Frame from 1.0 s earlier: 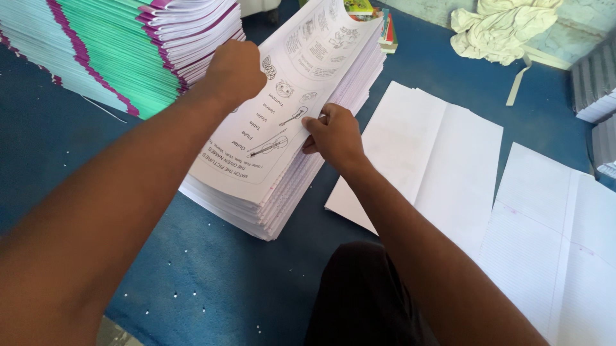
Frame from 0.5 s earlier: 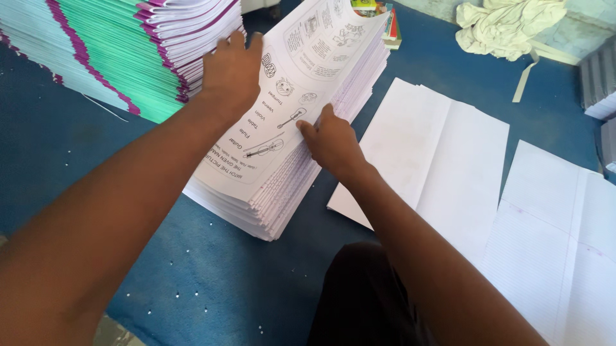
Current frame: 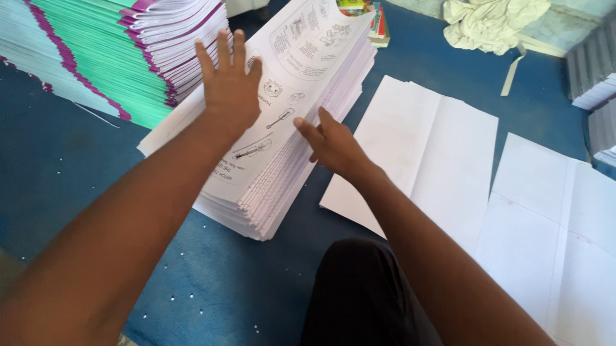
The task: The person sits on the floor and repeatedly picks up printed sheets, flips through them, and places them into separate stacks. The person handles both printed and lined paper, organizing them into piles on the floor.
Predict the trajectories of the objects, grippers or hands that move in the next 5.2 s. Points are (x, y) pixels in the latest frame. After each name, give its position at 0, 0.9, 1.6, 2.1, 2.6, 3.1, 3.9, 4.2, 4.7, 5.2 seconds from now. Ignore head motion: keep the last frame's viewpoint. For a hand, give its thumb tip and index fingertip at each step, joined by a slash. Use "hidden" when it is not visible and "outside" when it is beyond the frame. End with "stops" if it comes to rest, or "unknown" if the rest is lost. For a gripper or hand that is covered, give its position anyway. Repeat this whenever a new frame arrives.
large creased lined sheet: (560, 235) (560, 235) (560, 235) (574, 255) (577, 258) (578, 259) (572, 258) stops
left hand: (253, 95)/(258, 57) (451, 219)/(454, 208) (481, 281)/(462, 275) (501, 282)/(488, 282) (515, 269)/(500, 272) (499, 277)/(492, 263) (490, 274)/(474, 248) stops
right hand: (299, 122)/(321, 112) (513, 248)/(520, 244) (520, 318)/(528, 307) (508, 321)/(521, 300) (521, 317)/(522, 312) (568, 338)/(567, 315) outside outside outside outside

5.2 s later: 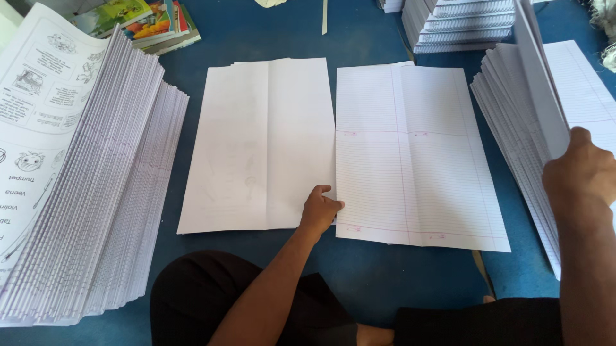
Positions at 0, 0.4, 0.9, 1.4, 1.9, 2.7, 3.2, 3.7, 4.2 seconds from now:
large creased lined sheet: (410, 150) (404, 151) (394, 153) (396, 154) (394, 154) (393, 155) (419, 149) (428, 153) (421, 152)
folded bundle of lined pages: (549, 111) (523, 134) (465, 148) (447, 154) (445, 156) (445, 159) (479, 176) hidden hidden
left hand: (343, 204)/(328, 189) (335, 200)/(335, 195) (324, 195)/(326, 193) (324, 194)/(326, 192) (324, 194)/(326, 192) (372, 176)/(375, 178) (444, 196)/(443, 202) (450, 208)/(447, 215) (375, 207)/(374, 204)
right hand: (568, 161)/(582, 132) (551, 140)/(571, 115) (495, 155)/(515, 139) (473, 166)/(486, 154) (473, 173)/(484, 164) (470, 178)/(478, 171) (482, 153)/(471, 170) (457, 182)/(463, 181) (450, 178)/(451, 180)

